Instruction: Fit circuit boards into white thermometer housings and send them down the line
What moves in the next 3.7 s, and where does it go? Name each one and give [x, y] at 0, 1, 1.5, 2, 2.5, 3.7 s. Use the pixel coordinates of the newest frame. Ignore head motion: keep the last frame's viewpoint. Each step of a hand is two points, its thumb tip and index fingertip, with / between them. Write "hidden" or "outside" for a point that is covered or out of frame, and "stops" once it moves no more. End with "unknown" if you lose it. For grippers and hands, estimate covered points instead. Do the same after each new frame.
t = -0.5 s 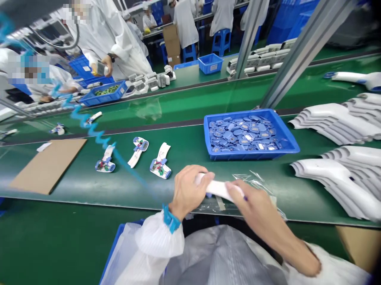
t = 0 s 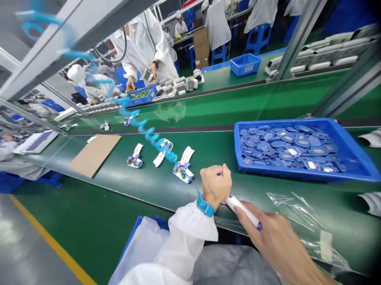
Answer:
assembled white thermometer: [237, 206] [264, 100] stops
open thermometer housing with circuit board: [184, 166] [199, 179] [241, 204] [213, 177] [184, 159] [180, 158]
left hand: [227, 168]/[222, 185] [198, 178]/[194, 172] [252, 213]/[244, 191] [215, 180]/[203, 163] [196, 161]/[186, 152] [187, 161]/[175, 159]
right hand: [240, 211]/[235, 209] [214, 182]/[212, 176] [253, 206]/[246, 206] [296, 210]/[289, 203] [294, 196]/[285, 190] [360, 203]/[359, 186]

